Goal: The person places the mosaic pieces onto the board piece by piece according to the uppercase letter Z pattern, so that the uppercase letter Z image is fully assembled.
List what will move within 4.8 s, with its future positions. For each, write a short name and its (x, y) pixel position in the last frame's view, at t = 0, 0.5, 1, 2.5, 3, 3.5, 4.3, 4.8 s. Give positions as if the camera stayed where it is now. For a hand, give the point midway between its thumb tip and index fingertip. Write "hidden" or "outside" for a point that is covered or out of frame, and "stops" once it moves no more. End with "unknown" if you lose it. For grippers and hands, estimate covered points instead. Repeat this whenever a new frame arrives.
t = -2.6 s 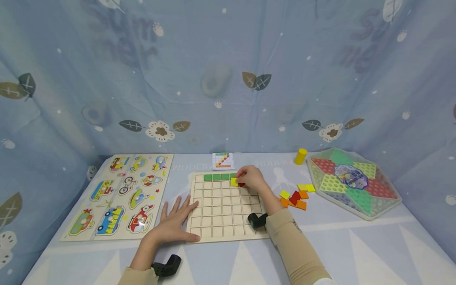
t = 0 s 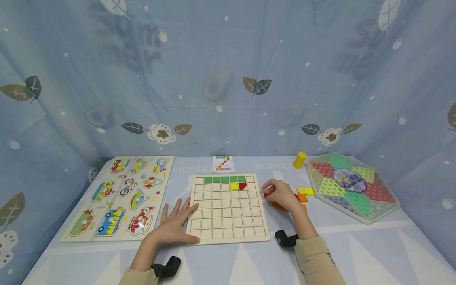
red quarter-circle tile: (266, 194) (259, 187) (241, 190) (234, 194) stops
yellow square tile: (285, 197) (285, 197) (285, 197) (285, 197) (283, 197) (281, 197) (270, 189) (253, 186)
right hand: (262, 195) (256, 189) (240, 188) (246, 185) (265, 186) (277, 198) (268, 187) (251, 183)

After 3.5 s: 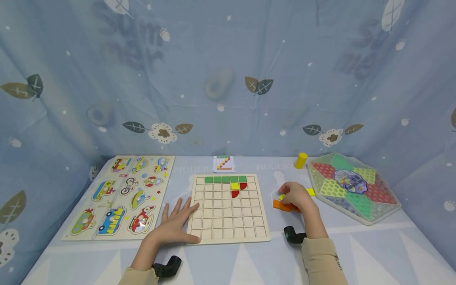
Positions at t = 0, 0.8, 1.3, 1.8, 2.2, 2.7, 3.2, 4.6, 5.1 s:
yellow square tile: (282, 197) (271, 189) (254, 187) (234, 188) (226, 192) stops
right hand: (278, 198) (269, 187) (252, 184) (233, 185) (225, 190) (225, 194) (229, 186) (287, 204) (283, 202)

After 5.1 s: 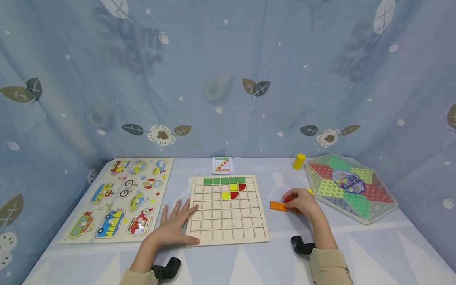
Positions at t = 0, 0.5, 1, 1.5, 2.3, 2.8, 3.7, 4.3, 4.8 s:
red quarter-circle tile: (289, 199) (262, 196) (233, 199) (225, 203) stops
yellow square tile: (301, 191) (301, 191) (301, 191) (301, 191) (301, 191) (301, 191) (291, 190) (284, 189) (283, 194)
right hand: (282, 202) (260, 196) (233, 199) (223, 202) (235, 190) (262, 186) (282, 187) (273, 191) (276, 195)

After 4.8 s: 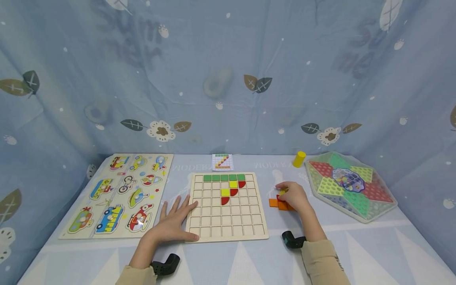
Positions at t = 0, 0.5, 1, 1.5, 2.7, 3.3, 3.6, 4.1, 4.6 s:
yellow square tile: (283, 192) (283, 193) (284, 192) (270, 185) (216, 200) stops
right hand: (276, 193) (278, 194) (278, 193) (264, 185) (214, 199) (216, 196) (229, 188) (259, 189) (276, 199)

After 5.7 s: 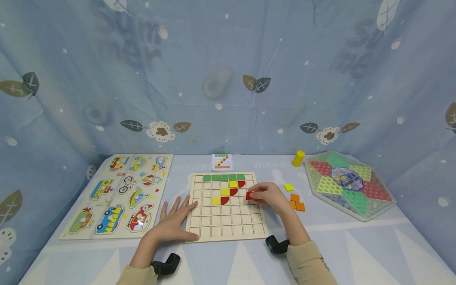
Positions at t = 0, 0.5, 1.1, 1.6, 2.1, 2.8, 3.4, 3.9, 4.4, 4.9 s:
red quarter-circle tile: (249, 196) (224, 208) (215, 210) stops
yellow square tile: (289, 187) (289, 187) (289, 187) (289, 187) (289, 187) (286, 185) (284, 184) (255, 183) (226, 194) (206, 212)
right hand: (247, 193) (221, 207) (214, 210) (214, 210) (233, 191) (271, 183) (281, 187) (254, 180) (225, 192) (205, 210)

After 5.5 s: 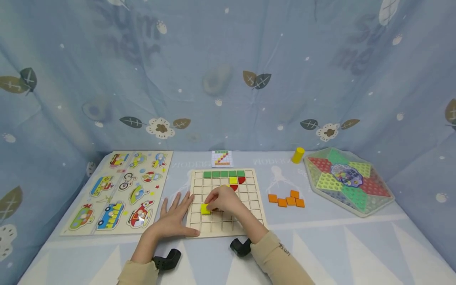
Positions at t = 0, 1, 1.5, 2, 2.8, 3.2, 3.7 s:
orange square tile: (273, 198) (273, 198) (273, 198) (273, 198) (272, 195) (246, 194) (208, 213)
right hand: (204, 206) (206, 199) (245, 183) (269, 188) (268, 197) (243, 194) (206, 211)

